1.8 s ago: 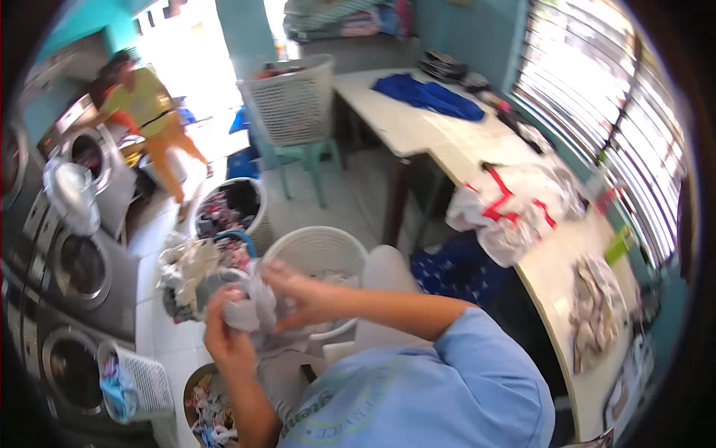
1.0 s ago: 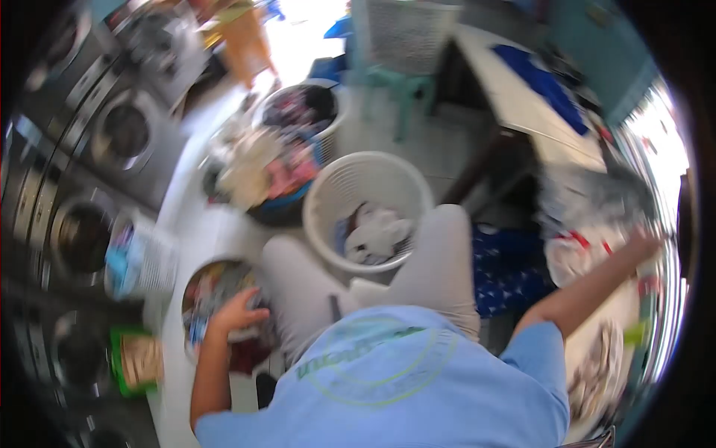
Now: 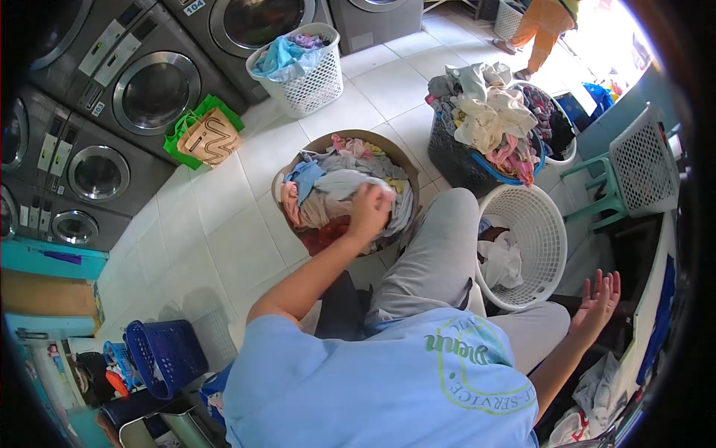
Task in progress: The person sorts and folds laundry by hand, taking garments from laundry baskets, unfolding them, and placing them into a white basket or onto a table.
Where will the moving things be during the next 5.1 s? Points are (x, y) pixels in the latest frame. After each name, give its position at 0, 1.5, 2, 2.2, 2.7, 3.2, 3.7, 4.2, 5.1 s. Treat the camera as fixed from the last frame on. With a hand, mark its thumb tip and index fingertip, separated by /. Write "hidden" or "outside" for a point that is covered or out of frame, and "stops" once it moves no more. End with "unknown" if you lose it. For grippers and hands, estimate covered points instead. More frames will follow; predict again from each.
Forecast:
white polka-dot underwear: (352, 186) (488, 221) (505, 179) (502, 251) (475, 303) (528, 267) (505, 261) stops
left hand: (390, 194)/(384, 195) (468, 164)/(467, 161) (513, 254)/(515, 241) (507, 217)/(503, 211) (433, 269)/(429, 253) (382, 253)/(371, 246) (368, 260)/(370, 253) (364, 257)/(365, 251) (414, 253)/(409, 252)
right hand: (609, 282)/(615, 273) (597, 274)/(576, 248) (593, 250)/(567, 238) (638, 255)/(623, 245) (511, 320)/(510, 323) (602, 277)/(595, 279) unknown

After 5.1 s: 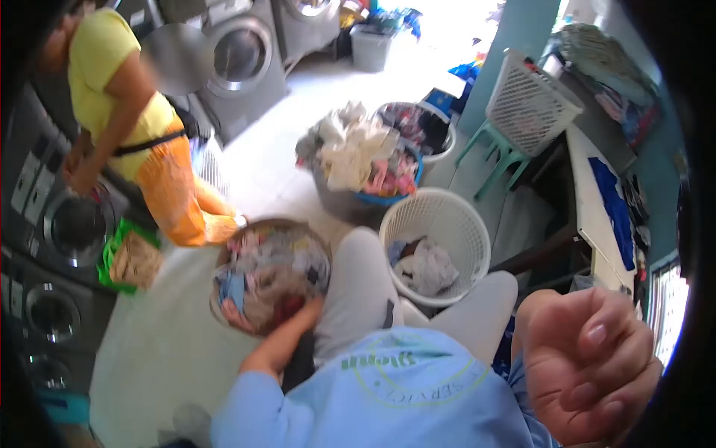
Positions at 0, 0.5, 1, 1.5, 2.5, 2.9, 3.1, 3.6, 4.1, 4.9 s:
tan shirt: (272, 296) (272, 296) (264, 302) (392, 246) (397, 238) (403, 243) (402, 231) (377, 143) (404, 149) (435, 295)
left hand: (334, 301)/(332, 302) (289, 277)/(287, 268) (334, 273)/(331, 254) (323, 293)/(326, 270) (227, 202)/(228, 189) (245, 185)/(250, 180) (236, 158)/(241, 156) (179, 42)/(179, 38) (213, 56)/(213, 58) (332, 297)/(323, 307)
right hand: (608, 410)/(599, 431) (502, 393)/(500, 368) (368, 264)/(367, 233) (443, 223)/(435, 204) (502, 202)/(494, 199) (496, 208)/(486, 210) (493, 189)/(484, 196) (514, 118)/(515, 89) (540, 118)/(534, 104) (502, 343)/(504, 347)

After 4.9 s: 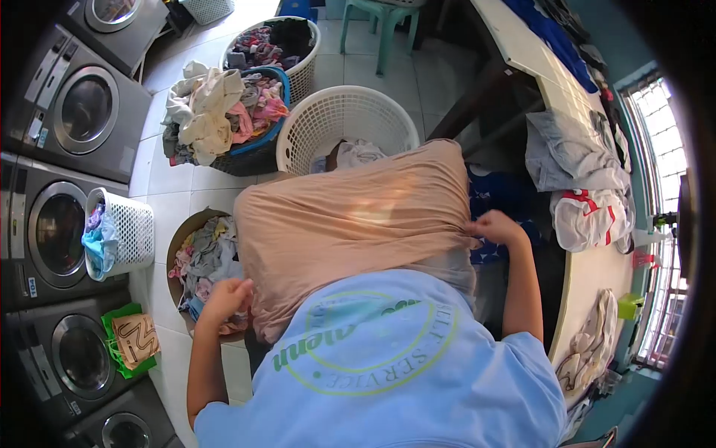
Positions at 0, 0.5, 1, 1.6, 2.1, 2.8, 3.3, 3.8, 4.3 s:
tan shirt: (352, 218) (357, 214) (349, 213) (357, 154) (348, 195) (577, 156) (576, 151) (583, 169) (574, 161)
dusty pink underwear: hidden hidden hidden hidden hidden hidden (234, 295) (222, 280) (214, 296)
left hand: (249, 283)/(250, 296) (245, 265)/(247, 264) (174, 239)/(181, 234) (105, 224)/(111, 214) (280, 271)/(290, 224) (293, 243)/(294, 232) (241, 309)/(238, 308) (202, 278)/(209, 275) (195, 269)/(198, 264)
right hand: (469, 232)/(475, 232) (467, 178)/(464, 182) (499, 144)/(493, 146) (532, 99)/(519, 91) (369, 210)/(360, 166) (652, 207)/(647, 189) (580, 165)/(597, 174) (550, 125)/(562, 117) (392, 165)/(383, 141)

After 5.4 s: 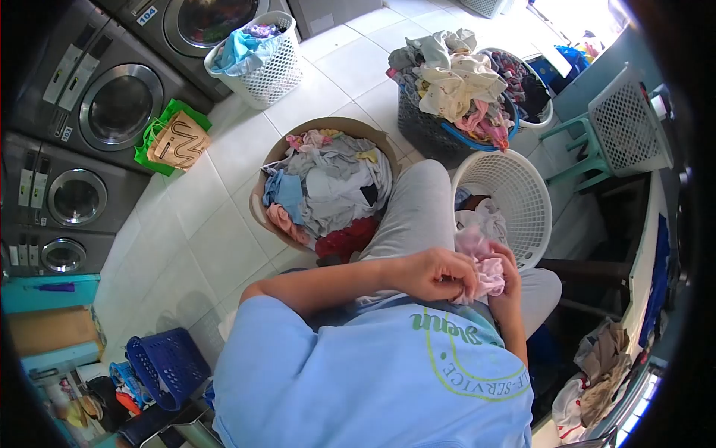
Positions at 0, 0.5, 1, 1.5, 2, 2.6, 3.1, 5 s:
dusty pink underwear: (471, 244) (490, 231) (486, 250) (467, 253) (474, 253) (473, 244) stops
pale pink underwear: (486, 277) (482, 259) (479, 274) (466, 271) (475, 293) (439, 252) (436, 265) (472, 198)
small blue-grey garment: (299, 166) (309, 174) (341, 155) (482, 187) (574, 256) (600, 308) (589, 397) outside
dark red patterned underwear: (347, 239) (347, 239) (347, 239) (347, 239) (347, 239) hidden hidden (416, 210)
left hand: (460, 295)/(465, 297) (322, 186)/(324, 181) (330, 137)/(329, 143) (457, 226)/(473, 211) (490, 290)/(497, 272) (477, 270)/(480, 252) (466, 296)/(467, 281) (419, 165)/(440, 179)
right hand: (478, 277)/(485, 249) (512, 267)/(515, 253) (513, 271)/(512, 265) (496, 265)/(504, 245) (559, 256)/(546, 241) (600, 308)/(597, 297) (602, 400)/(597, 394) (509, 259)/(502, 258)

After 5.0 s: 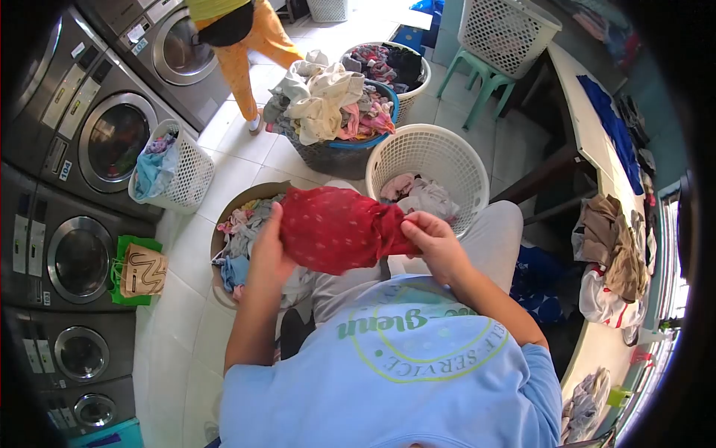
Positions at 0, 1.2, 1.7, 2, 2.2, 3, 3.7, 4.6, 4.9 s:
dark red patterned underwear: (339, 230) (390, 208) (488, 187) (459, 206) (433, 236) (416, 243) (419, 249) (515, 209) (491, 197)
light grey underwear: (257, 217) (257, 217) (257, 217) (257, 217) (257, 217) (273, 212) (391, 199) (481, 180) (492, 141)
white T-shirt with black print: (295, 284) (295, 284) (295, 284) (262, 257) (246, 258) (303, 284) stops
left hand: (279, 203)/(308, 201) (294, 213)/(301, 191) (274, 251)/(268, 249) (306, 255)/(300, 256) (307, 235)/(306, 238) (249, 212)/(252, 213) (338, 233)/(328, 237) (419, 135)/(443, 127) (447, 160)/(458, 126)
right hand: (405, 226)/(400, 229) (489, 184)/(465, 176) (515, 191)/(510, 169) (506, 198)/(502, 177) (454, 218)/(450, 199) (417, 234)/(411, 219) (437, 189)/(424, 185) (536, 121)/(512, 130) (525, 109)/(503, 111)

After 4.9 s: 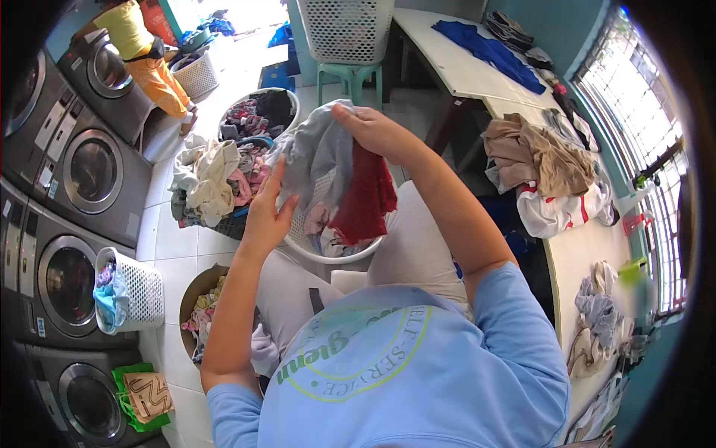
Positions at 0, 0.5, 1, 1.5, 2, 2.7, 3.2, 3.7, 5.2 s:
dark red patterned underwear: (365, 196) (369, 179) (325, 248) (325, 248) (325, 248) (325, 248) (325, 248) (325, 248) hidden
light grey underwear: (315, 157) (324, 229) hidden hidden hidden hidden hidden hidden hidden
white T-shirt with black print: (263, 349) (263, 349) (227, 313) (234, 304) (165, 318) (83, 297) (110, 259) (95, 342) (565, 83)
left hand: (294, 194)/(288, 160) (266, 315)/(241, 305) (268, 319)/(265, 305) (256, 330)/(231, 304) (105, 338)/(110, 330) unknown
right hand: (333, 108)/(327, 117) (338, 133)/(336, 131) (261, 249)/(274, 260) (263, 299)/(250, 293) (191, 259)/(191, 264) (106, 230)/(110, 202) (156, 88)/(172, 83) (96, 334)/(64, 287) (574, 46)/(544, 36)

